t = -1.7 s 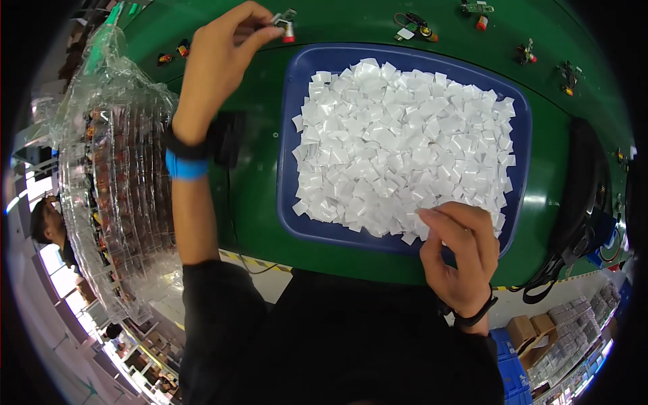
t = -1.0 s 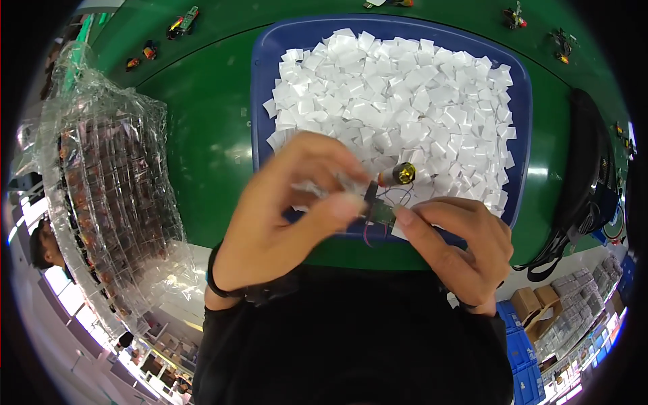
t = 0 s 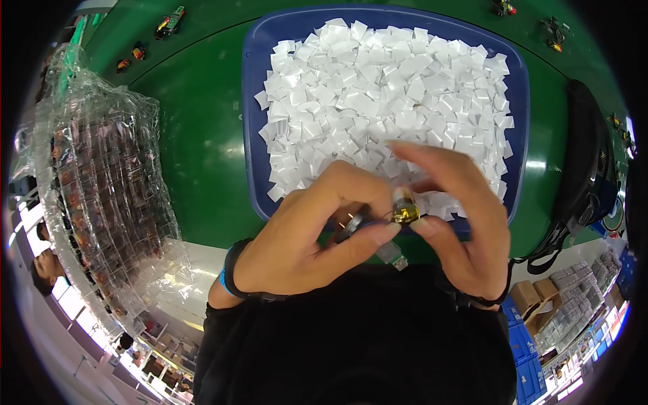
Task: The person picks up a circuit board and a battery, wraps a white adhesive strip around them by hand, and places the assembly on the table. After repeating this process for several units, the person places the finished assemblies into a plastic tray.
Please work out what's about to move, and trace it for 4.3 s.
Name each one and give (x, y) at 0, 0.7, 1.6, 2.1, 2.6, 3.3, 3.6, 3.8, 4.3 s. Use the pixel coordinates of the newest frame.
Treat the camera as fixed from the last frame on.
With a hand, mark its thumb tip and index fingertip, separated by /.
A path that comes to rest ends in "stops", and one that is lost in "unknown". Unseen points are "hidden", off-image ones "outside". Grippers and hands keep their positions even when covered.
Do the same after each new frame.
circuit board with red-tipped battery: (385, 221) (398, 220) (394, 195) (385, 198) (375, 176) (381, 204) (386, 207) (393, 216) (385, 177)
left hand: (381, 230)/(377, 200) (354, 239)/(370, 215) (379, 211)/(391, 164) (363, 216)/(384, 177) (361, 202)/(365, 157) (373, 223)/(363, 178) (371, 223)/(367, 187) (371, 225)/(372, 192) (358, 191)/(369, 162)
right hand: (421, 201)/(413, 165) (405, 240)/(422, 198) (400, 226)/(408, 219) (409, 216)/(408, 198) (408, 213)/(440, 186) (385, 212)/(403, 218) (386, 210)/(404, 227) (383, 216)/(406, 233) (384, 220)/(404, 203)

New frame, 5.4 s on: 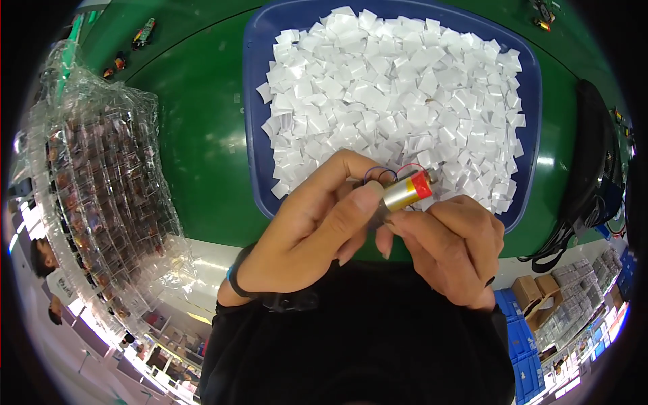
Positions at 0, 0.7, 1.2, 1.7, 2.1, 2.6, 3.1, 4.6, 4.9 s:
circuit board with red-tipped battery: (401, 190) outside outside (201, 2) stops
circuit board with red-tipped battery: hidden outside outside (355, 61) (294, 177) (316, 130) (280, 171) (418, 189) (427, 200)
left hand: (372, 185)/(386, 184) outside/(224, 4) outside (354, 65)/(329, 28) (306, 205)/(297, 159) (304, 143)/(295, 120) (282, 151)/(276, 142) (411, 192)/(427, 156) (418, 221)/(437, 181)
right hand: (394, 213)/(405, 210) (413, 218)/(418, 211) (407, 214)/(410, 208) (391, 226)/(410, 171) (389, 216)/(400, 201) (367, 206)/(390, 196) (421, 167)/(449, 132) (434, 215)/(444, 211) (440, 204)/(444, 204)

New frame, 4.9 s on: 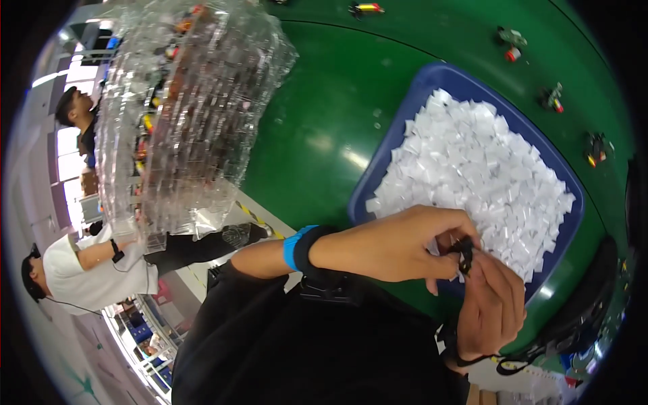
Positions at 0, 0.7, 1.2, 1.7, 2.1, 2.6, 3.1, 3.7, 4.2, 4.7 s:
circuit board with red-tipped battery: (465, 255) (475, 235) (472, 245) (477, 254) (482, 224) (440, 24) stops
circuit board with red-tipped battery: (511, 43) (511, 43) (511, 43) (511, 43) (511, 43) (511, 43) (497, 196) (447, 230) (445, 250) (448, 260)
left hand: (449, 269)/(473, 246) (450, 254)/(469, 216) (444, 254)/(460, 220) (443, 255)/(461, 232) (451, 217)/(470, 188) (478, 5)/outside (469, 188)/(483, 178) (447, 259)/(454, 232) (439, 258)/(447, 242) (431, 252)/(444, 239)
right hand: (471, 263)/(476, 262) (468, 266)/(499, 258) (457, 262)/(477, 253) (451, 261)/(463, 253) (447, 269)/(461, 251) (440, 286)/(449, 269) (478, 265)/(501, 249) (457, 264)/(471, 260) (480, 257)/(499, 228) (453, 275)/(475, 252)

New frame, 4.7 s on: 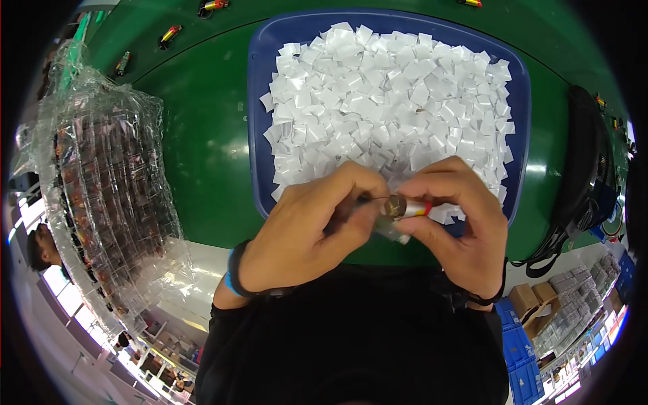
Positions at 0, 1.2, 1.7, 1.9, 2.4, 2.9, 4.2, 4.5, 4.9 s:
circuit board with red-tipped battery: (393, 211) (381, 192) (370, 199) (373, 204) (357, 177) hidden hidden hidden hidden
circuit board with red-tipped battery: outside outside outside outside outside outside (353, 199) (356, 197) (370, 190)
left hand: (362, 214)/(368, 194) (372, 216)/(372, 174) (365, 222)/(362, 175) (367, 225)/(366, 181) (365, 187)/(358, 155) outside (352, 258)/(350, 231) (354, 226)/(353, 187) (356, 210)/(360, 183)
right hand: (396, 228)/(406, 192) (397, 211)/(411, 198) (389, 216)/(399, 196) (390, 214)/(393, 198) (400, 206)/(388, 190) (394, 237)/(394, 205) (390, 219)/(396, 208) (395, 219)/(391, 209) (394, 206)/(399, 190)

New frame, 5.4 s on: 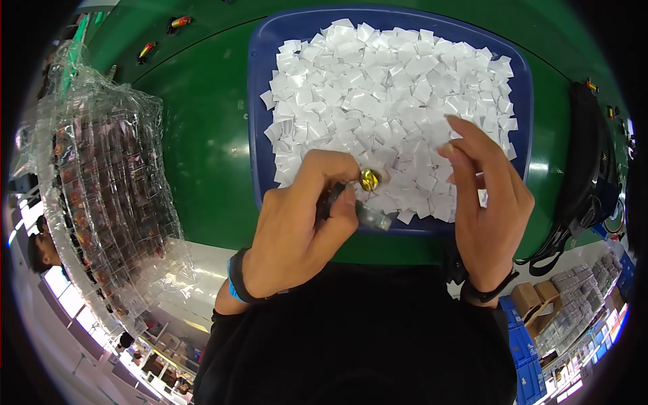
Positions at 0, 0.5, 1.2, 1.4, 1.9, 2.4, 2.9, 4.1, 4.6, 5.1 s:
circuit board with red-tipped battery: (362, 198) (384, 211) (381, 204) (381, 202) (389, 195) (373, 194) (387, 204) (399, 184) outside outside
left hand: (350, 196)/(349, 170) (362, 233)/(365, 202) (362, 202)/(377, 176) (369, 212)/(391, 178) (380, 224)/(391, 183) (364, 210)/(368, 162) (374, 215)/(381, 181) (376, 187)/(386, 197) outside outside
right hand: (437, 173)/(447, 143) (400, 224)/(403, 191) (392, 233)/(396, 229) (394, 229)/(399, 218) (399, 218)/(407, 202) (383, 227)/(404, 200) (389, 220)/(400, 201) (402, 210)/(406, 196) (408, 212)/(413, 211) (387, 248)/(395, 254)

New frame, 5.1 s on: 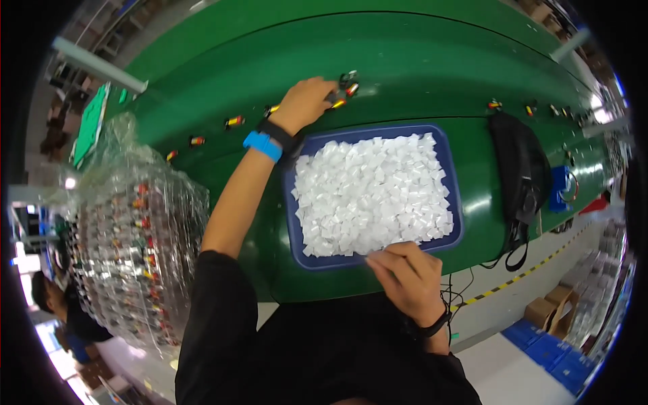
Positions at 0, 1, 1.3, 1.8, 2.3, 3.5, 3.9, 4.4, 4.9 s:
circuit board with red-tipped battery: (335, 100) (351, 230) (327, 213) (336, 219) (348, 224) (346, 220) (339, 218) (363, 205) (302, 127)
left hand: (326, 103)/(332, 90) (348, 241)/(338, 224) (327, 221)/(320, 206) (329, 220)/(329, 209) (339, 245)/(332, 217) (347, 238)/(348, 214) (337, 227)/(331, 201) (361, 215)/(355, 191) (311, 126)/(307, 130)
right hand: (376, 259)/(379, 255) (368, 240)/(370, 229) (374, 207)/(372, 192) (356, 221)/(343, 200) (359, 235)/(352, 211) (361, 224)/(358, 213) (356, 237)/(362, 215) (371, 208)/(365, 200) (388, 182)/(385, 163)

